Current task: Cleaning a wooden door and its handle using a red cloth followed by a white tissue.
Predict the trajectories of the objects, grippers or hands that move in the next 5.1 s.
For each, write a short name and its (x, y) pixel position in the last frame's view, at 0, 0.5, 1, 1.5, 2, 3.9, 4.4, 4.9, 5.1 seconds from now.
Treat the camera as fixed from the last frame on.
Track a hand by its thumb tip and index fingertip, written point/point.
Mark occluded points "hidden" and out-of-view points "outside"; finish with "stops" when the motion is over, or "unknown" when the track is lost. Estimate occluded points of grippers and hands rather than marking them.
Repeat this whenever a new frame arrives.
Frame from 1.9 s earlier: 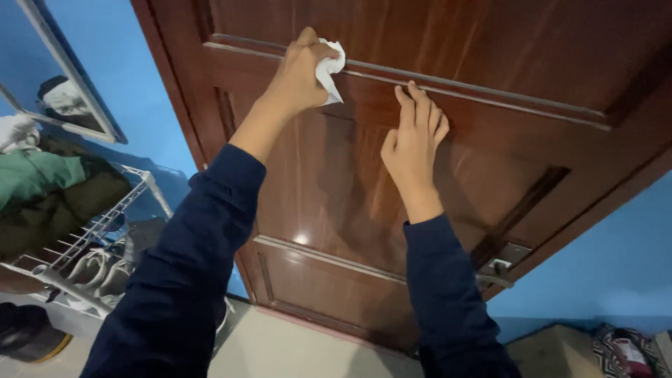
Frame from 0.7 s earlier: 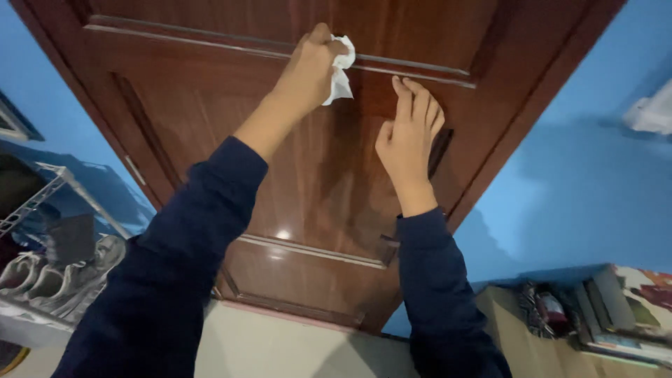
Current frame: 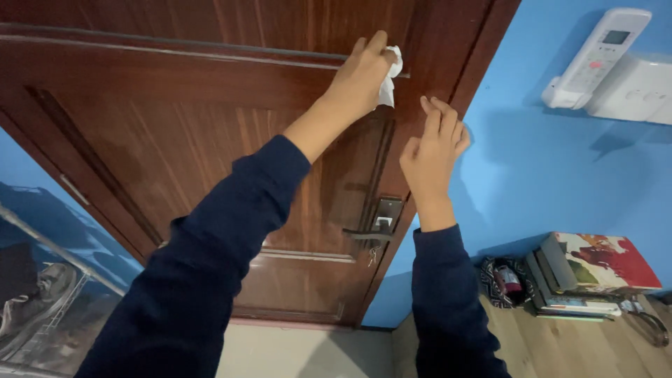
crumpled white tissue: (390, 73) (398, 78) (395, 93) (396, 94) (393, 90) hidden hidden (394, 86) (395, 84)
left hand: (374, 86)/(392, 60) (388, 78)/(406, 62) (394, 77)/(401, 67) (394, 78)/(404, 66) (384, 83)/(402, 63) unknown
right hand: (421, 143)/(424, 100) (431, 147)/(435, 105) (425, 147)/(427, 106) (431, 156)/(435, 117) (449, 165)/(455, 125) (424, 128)/(431, 84) (425, 131)/(435, 86) (425, 137)/(437, 87) (428, 138)/(437, 87)

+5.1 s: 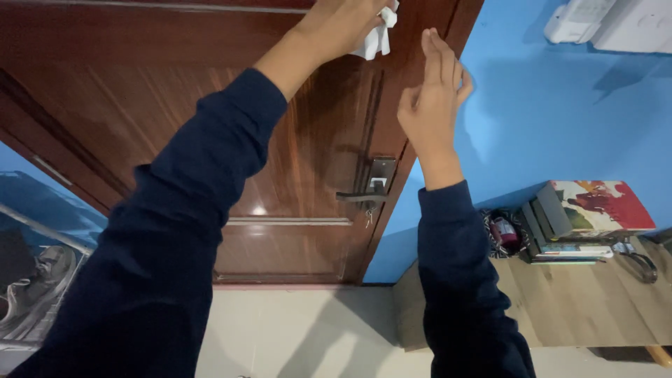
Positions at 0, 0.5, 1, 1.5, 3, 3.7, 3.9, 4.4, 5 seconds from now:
crumpled white tissue: (379, 31) (363, 27) (378, 22) (362, 21) (138, 32) (64, 25) (22, 18) (32, 23) (44, 29)
left hand: (387, 18)/(390, 2) (364, 15)/(369, 0) (379, 15)/outside (357, 37)/(371, 22) (120, 19)/(124, 4) (48, 19)/outside (26, 25)/outside (11, 18)/outside (26, 26)/outside
right hand: (418, 93)/(427, 32) (419, 97)/(430, 38) (411, 96)/(420, 37) (399, 104)/(405, 46) (236, 94)/(210, 40) (205, 98)/(179, 47) (206, 96)/(180, 45) (159, 97)/(126, 45) (174, 105)/(146, 54)

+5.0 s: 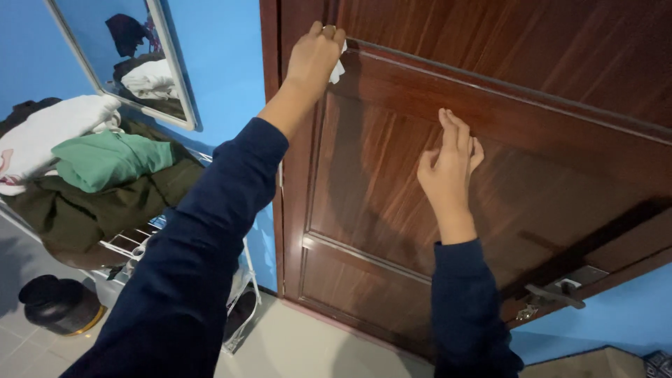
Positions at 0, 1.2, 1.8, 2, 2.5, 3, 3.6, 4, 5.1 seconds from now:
crumpled white tissue: (338, 63) (352, 56) (348, 40) (343, 41) (361, 58) (339, 49) (403, 68) (457, 81) (426, 75)
left hand: (325, 57)/(335, 35) (346, 40)/(350, 29) (336, 54)/(349, 27) (325, 62)/(341, 38) (347, 83)/(365, 62) (323, 64)/(334, 38) (392, 72)/(397, 60) (453, 91)/(460, 76) (410, 93)/(430, 64)
right hand: (436, 152)/(444, 110) (439, 154)/(446, 111) (437, 156)/(438, 121) (434, 157)/(434, 124) (435, 156)/(434, 124) (439, 160)/(441, 126) (484, 161)/(494, 122) (517, 179)/(529, 141) (531, 189)/(542, 151)

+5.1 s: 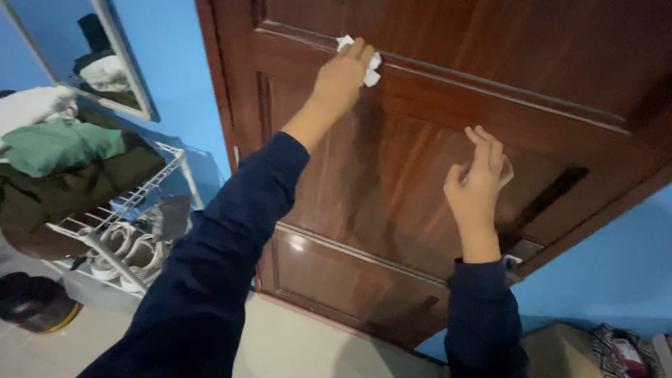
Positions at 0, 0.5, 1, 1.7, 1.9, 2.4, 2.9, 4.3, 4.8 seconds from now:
crumpled white tissue: (368, 63) (288, 47) (295, 109) (303, 152) (301, 174) (280, 215) (283, 242) (319, 247) (348, 259)
left hand: (355, 81)/(370, 52) (276, 52)/(280, 41) (281, 116)/(289, 106) (295, 160)/(306, 146) (286, 178)/(300, 163) (273, 222)/(278, 207) (275, 246)/(278, 233) (313, 252)/(319, 242) (344, 259)/(348, 253)
right hand: (462, 168)/(468, 130) (417, 155)/(421, 120) (431, 189)/(440, 160) (413, 215)/(419, 178) (402, 222)/(411, 184) (379, 261)/(387, 234) (349, 286)/(352, 263) (368, 294)/(374, 270) (399, 312)/(408, 287)

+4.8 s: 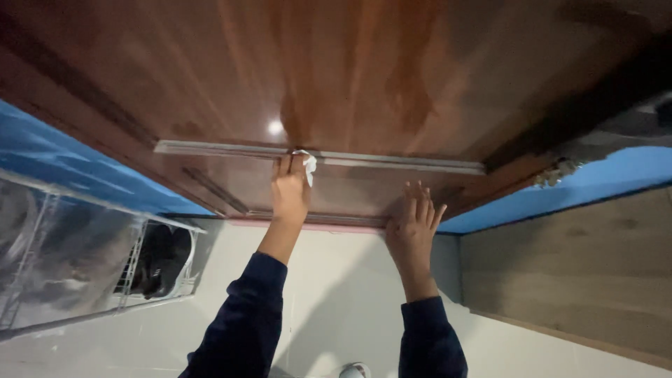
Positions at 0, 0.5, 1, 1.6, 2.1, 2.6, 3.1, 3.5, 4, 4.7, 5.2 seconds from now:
crumpled white tissue: (308, 166) (353, 168) (376, 170) (409, 171) (446, 174) (460, 173) (451, 175) (458, 166) (448, 159) (333, 151) (236, 146)
left hand: (302, 168)/(305, 156) (348, 175)/(353, 159) (370, 171)/(376, 159) (407, 170)/(409, 163) (444, 171)/(448, 164) (457, 171)/(463, 165) (449, 176)/(452, 171) (452, 170)/(459, 163) (447, 172)/(459, 156) (337, 166)/(344, 148) (243, 168)/(250, 144)
right hand: (401, 221)/(408, 184) (441, 231)/(451, 200) (452, 227)/(462, 193) (457, 223)/(469, 191) (473, 233)/(483, 201) (475, 239)/(484, 208) (469, 243)/(479, 215) (472, 247)/(487, 215) (462, 244)/(472, 216) (382, 222)/(391, 196) (318, 208)/(317, 174)

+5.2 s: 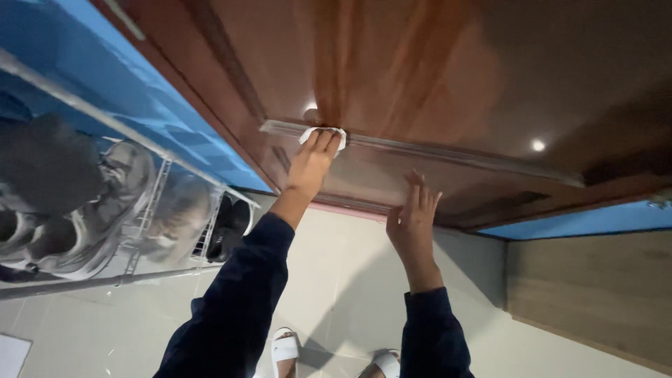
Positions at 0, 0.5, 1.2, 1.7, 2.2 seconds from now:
crumpled white tissue: (324, 135) (293, 129) (274, 134) (331, 146) (419, 168)
left hand: (327, 157)/(339, 135) (305, 148)/(311, 130) (275, 144)/(275, 128) (321, 155)/(329, 133) (413, 166)/(418, 153)
right hand: (401, 206)/(407, 173) (381, 197)/(388, 163) (412, 219)/(424, 189) (434, 234)/(449, 205) (495, 247)/(510, 217)

